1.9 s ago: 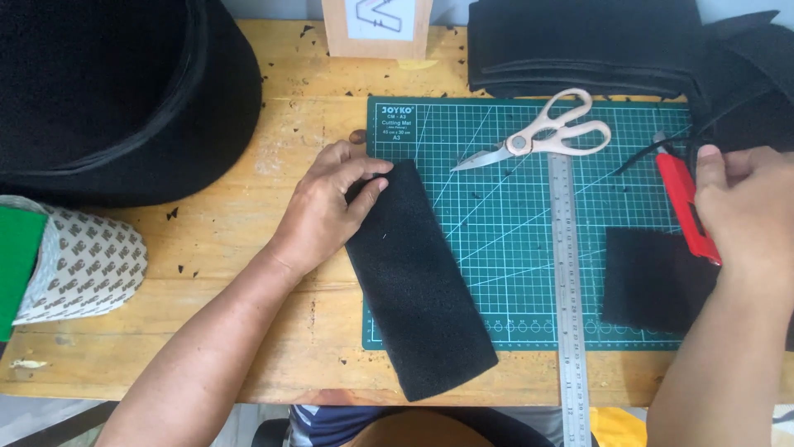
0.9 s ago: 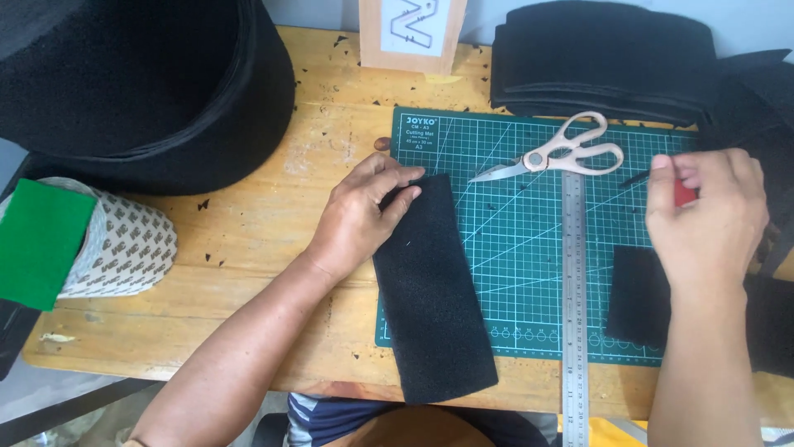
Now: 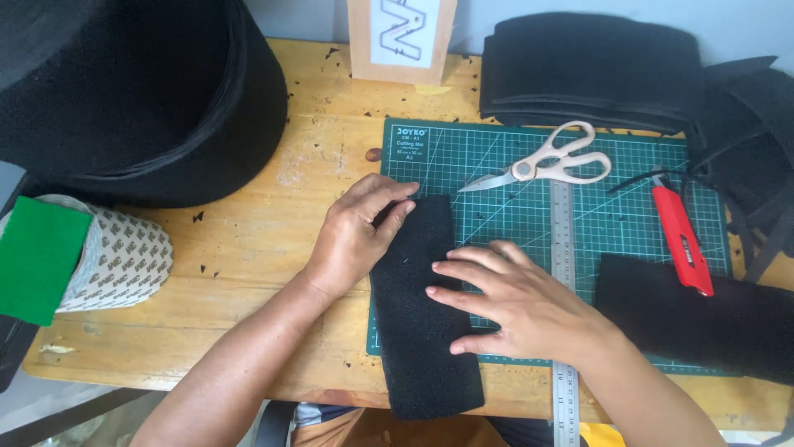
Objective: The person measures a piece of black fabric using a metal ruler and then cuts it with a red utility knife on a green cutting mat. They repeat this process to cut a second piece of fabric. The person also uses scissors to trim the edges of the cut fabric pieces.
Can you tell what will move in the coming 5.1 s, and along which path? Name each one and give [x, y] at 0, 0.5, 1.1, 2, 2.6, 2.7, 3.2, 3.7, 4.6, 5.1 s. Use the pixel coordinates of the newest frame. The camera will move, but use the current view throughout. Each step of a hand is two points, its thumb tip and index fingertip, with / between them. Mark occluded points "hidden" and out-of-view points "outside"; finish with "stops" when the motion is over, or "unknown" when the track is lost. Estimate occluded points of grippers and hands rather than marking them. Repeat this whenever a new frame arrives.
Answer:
black rectangular fabric piece: [426, 307] [425, 287] [420, 260] [425, 246] stops
left hand: [411, 206]/[418, 187] [402, 203]/[405, 167] [410, 241]/[413, 192] [419, 246]/[420, 175] [413, 245]/[410, 173] [412, 246]/[410, 173] [402, 257]/[410, 188] [406, 254]/[411, 184] [406, 251]/[409, 180] [404, 252]/[405, 175]
right hand: [453, 353]/[429, 295] [449, 325]/[430, 268] [443, 301]/[430, 246] [430, 330]/[403, 276] [461, 340]/[396, 308] [453, 344]/[396, 308] [431, 338]/[399, 310] [421, 350]/[399, 311] [433, 357]/[379, 334] [433, 354]/[379, 334]

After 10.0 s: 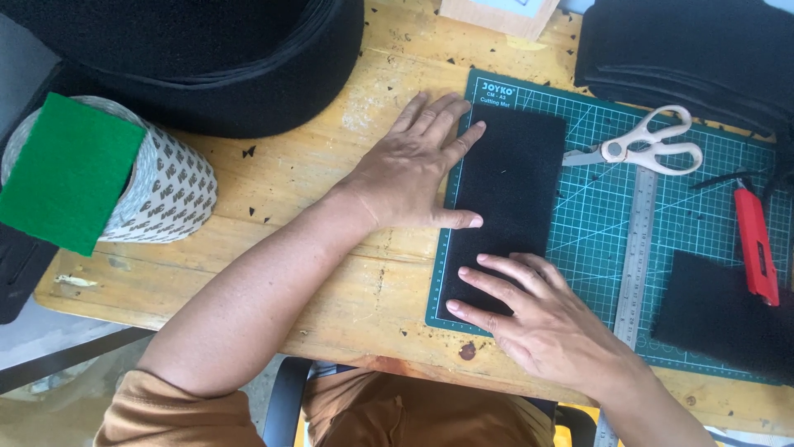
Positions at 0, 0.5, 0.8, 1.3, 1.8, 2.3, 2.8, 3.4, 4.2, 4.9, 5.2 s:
black rectangular fabric piece: [502, 217] [502, 217] [503, 217] [501, 218] [502, 219] [500, 217] [502, 219] [506, 220] [521, 223] stops
green cutting mat: [622, 222] [622, 222] [622, 222] [622, 222] [622, 222] [622, 222] [622, 222] [622, 222] [637, 229] stops
left hand: [483, 226]/[485, 125] [483, 224]/[486, 124] [485, 224]/[493, 123] [485, 225]/[485, 125] [484, 225]/[490, 133] [485, 224]/[490, 134] [485, 225]/[488, 133] [486, 224]/[490, 134] [500, 227]/[500, 138] [506, 227]/[506, 138] [507, 228]/[508, 139]
right hand: [497, 333]/[449, 305] [497, 333]/[449, 305] [497, 333]/[449, 305] [498, 333]/[450, 304] [500, 333]/[448, 304] [498, 333]/[448, 304] [461, 357]/[454, 303] [455, 341]/[424, 299] [470, 341]/[441, 301] stops

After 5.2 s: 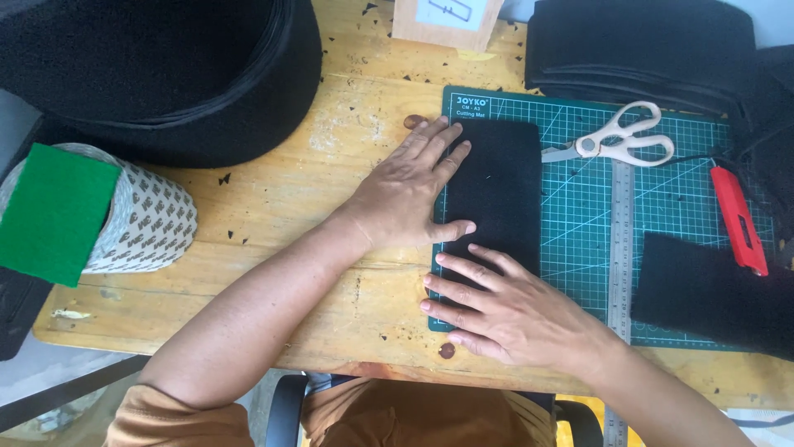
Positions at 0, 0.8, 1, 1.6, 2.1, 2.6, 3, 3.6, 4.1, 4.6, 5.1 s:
right hand: [450, 343]/[419, 304] [474, 335]/[449, 292] stops

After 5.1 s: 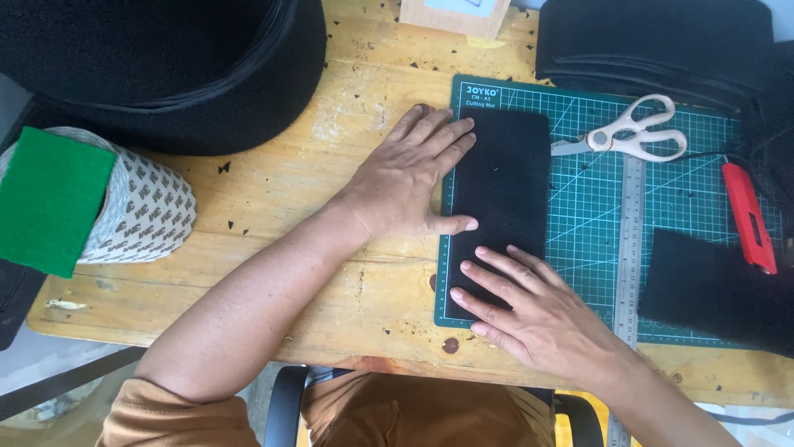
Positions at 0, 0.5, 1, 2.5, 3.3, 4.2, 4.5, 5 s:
scissors with cream handles: [614, 137] [614, 137] [614, 137] [668, 123] [675, 127] stops
left hand: [478, 228]/[477, 136] [480, 229]/[489, 146] [485, 235]/[485, 160] [530, 228]/[520, 159] [532, 226]/[518, 160] [516, 233]/[520, 156] [515, 231]/[520, 155] [521, 224]/[518, 158]
right hand: [479, 333]/[451, 291] [480, 333]/[451, 292] [478, 334]/[450, 291] [672, 140]/[674, 109] [521, 308]/[522, 262] [533, 321]/[481, 281] [525, 330]/[461, 295] [525, 334]/[460, 296]

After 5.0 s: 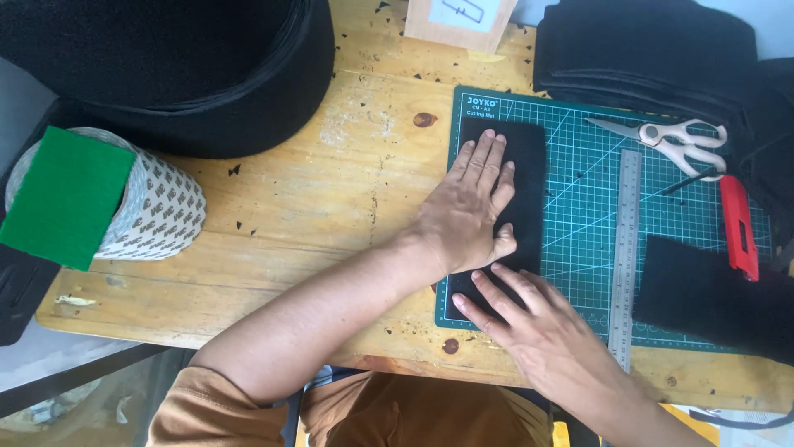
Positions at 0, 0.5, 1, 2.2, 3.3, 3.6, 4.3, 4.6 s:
metal ruler: [622, 293] [622, 293] [622, 293] [554, 281] [510, 263] stops
right hand: [521, 337]/[458, 298] [524, 334]/[460, 297] [598, 408]/[653, 411] [549, 401]/[580, 332] [490, 383]/[531, 320] [485, 420]/[512, 361] [484, 415]/[509, 359] [490, 412]/[514, 358]

